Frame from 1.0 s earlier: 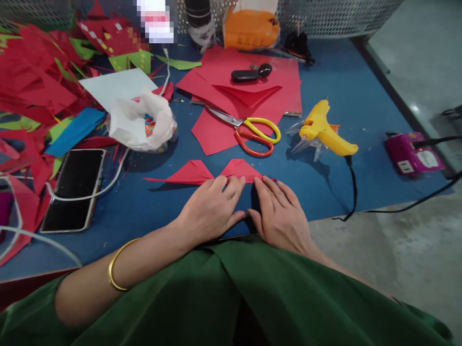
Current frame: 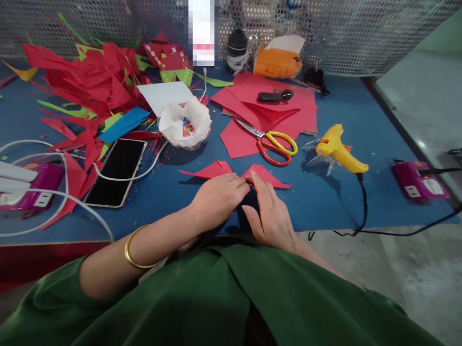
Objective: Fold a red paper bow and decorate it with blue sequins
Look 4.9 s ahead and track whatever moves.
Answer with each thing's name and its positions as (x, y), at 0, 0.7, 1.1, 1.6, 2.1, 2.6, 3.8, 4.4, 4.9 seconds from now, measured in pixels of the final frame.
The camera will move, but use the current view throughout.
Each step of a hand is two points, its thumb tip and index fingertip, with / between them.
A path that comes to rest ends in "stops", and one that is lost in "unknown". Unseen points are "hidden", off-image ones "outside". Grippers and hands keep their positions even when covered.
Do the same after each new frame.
left hand: (242, 192)/(250, 189) (220, 176)/(215, 182) (206, 174)/(200, 182) (189, 174)/(185, 181) (180, 171)/(175, 177) (232, 210)/(227, 184) (231, 204)/(229, 185) (231, 183)/(230, 184) (228, 186)/(231, 187)
right hand: (242, 208)/(249, 172) (223, 211)/(228, 181) (220, 212)/(224, 182) (221, 210)/(224, 183) (223, 209)/(224, 183) (230, 206)/(226, 185) (273, 201)/(273, 185) (322, 155)/(336, 151) (327, 158)/(338, 151)

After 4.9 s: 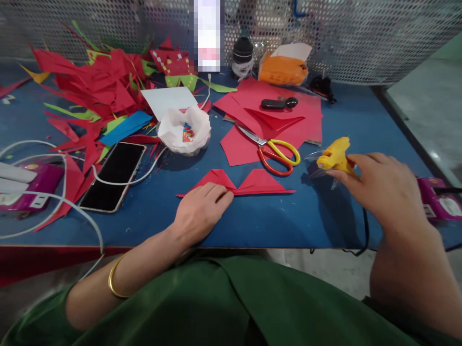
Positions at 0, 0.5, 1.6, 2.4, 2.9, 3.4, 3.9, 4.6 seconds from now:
yellow hot glue gun: (338, 158) hidden (271, 217) (277, 218) (272, 219) (304, 224) (323, 213) (346, 156)
left hand: (225, 196)/(229, 197) (226, 200)/(233, 198) (226, 202)/(232, 197) (227, 201)/(234, 197) (226, 201)/(233, 197) (226, 200)/(232, 198) (230, 192)/(231, 190) (229, 187)/(230, 182)

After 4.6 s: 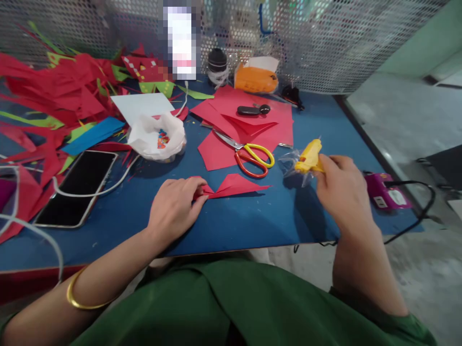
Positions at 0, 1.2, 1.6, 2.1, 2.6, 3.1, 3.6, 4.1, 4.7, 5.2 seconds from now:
folded red paper bow: (215, 192) (213, 194) (214, 194) (214, 193) (214, 193) (214, 195) (214, 195) (210, 193) (200, 182) (199, 183)
yellow hot glue gun: (311, 159) (314, 167) (314, 167) (314, 167) (314, 167) (314, 167) (314, 167) (314, 167) (311, 161) (320, 162)
left hand: (206, 193)/(207, 188) (210, 211)/(212, 201) (217, 222)/(213, 202) (219, 221)/(217, 199) (215, 221)/(214, 200) (204, 221)/(200, 199) (170, 219)/(173, 204) (158, 198)/(169, 199) (229, 197)/(228, 194) (228, 193)/(226, 196)
right hand: (318, 172)/(316, 157) (222, 218)/(215, 201) (223, 220)/(217, 200) (225, 217)/(221, 199) (220, 221)/(214, 200) (235, 218)/(233, 196) (253, 212)/(250, 194) (256, 196)/(252, 196) (313, 178)/(318, 167) (317, 181)/(324, 166)

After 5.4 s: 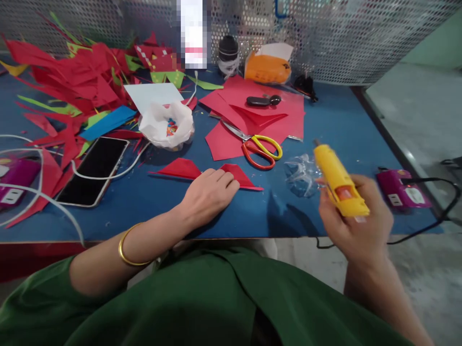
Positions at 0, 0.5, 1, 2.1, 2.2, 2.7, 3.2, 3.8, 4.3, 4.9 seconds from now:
yellow hot glue gun: (339, 181) (288, 217) (274, 210) (305, 217) (315, 212) (294, 214) (276, 208) (279, 210) (276, 209) (287, 212)
right hand: (319, 197)/(328, 181) (277, 222)/(280, 219) (264, 217)/(273, 217) (288, 222)/(290, 219) (298, 220)/(298, 212) (286, 220)/(287, 216) (268, 214)/(277, 218) (271, 215)/(281, 220) (267, 215)/(278, 220) (279, 218)/(288, 223)

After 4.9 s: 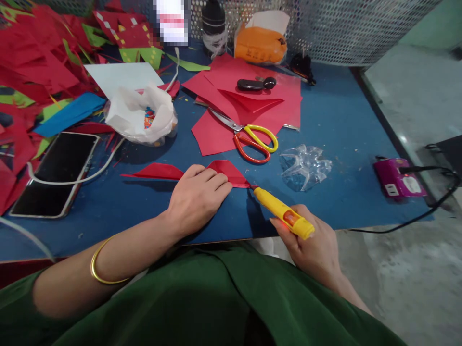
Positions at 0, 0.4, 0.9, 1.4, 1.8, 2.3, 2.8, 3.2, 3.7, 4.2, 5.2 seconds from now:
folded red paper bow: (187, 173) (187, 173) (187, 172) (187, 168) (195, 169) (197, 175) (197, 177) (196, 176) (201, 175) (196, 178) (211, 180)
yellow hot glue gun: (284, 212) (274, 210) (283, 212) (294, 209) (293, 208) (311, 215) (321, 157) (312, 156) (323, 166) (323, 166) hidden
left hand: (227, 185)/(229, 188) (227, 185)/(229, 188) (227, 184)/(228, 187) (233, 176)/(231, 174) (236, 183)/(229, 183) (254, 219)/(241, 186) (256, 217)/(245, 182) (257, 218)/(249, 183) (204, 188)/(206, 175) (149, 178)/(153, 177) (169, 197)/(173, 198)
right hand: (275, 219)/(285, 222) (265, 216)/(275, 220) (274, 219)/(285, 222) (283, 215)/(288, 217) (284, 215)/(287, 215) (299, 220)/(301, 215) (323, 175)/(323, 159) (316, 173)/(322, 153) (245, 207)/(239, 182) (268, 200)/(256, 177) unknown

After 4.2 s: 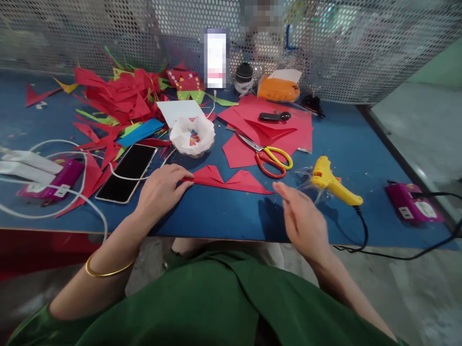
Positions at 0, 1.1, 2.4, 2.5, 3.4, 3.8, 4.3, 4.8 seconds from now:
folded red paper bow: (224, 184) (238, 185) (229, 192) (228, 192) (232, 189) (232, 188) (232, 187) (229, 180)
yellow hot glue gun: (332, 181) hidden (232, 207) (231, 207) (239, 206) (232, 207) (234, 207) (253, 211)
left hand: (192, 179)/(193, 179) (206, 195)/(207, 198) (193, 205)/(200, 204) (193, 204)/(201, 204) (191, 201)/(200, 199) (189, 200)/(200, 198) (189, 201)/(200, 199) (192, 199)/(198, 194)

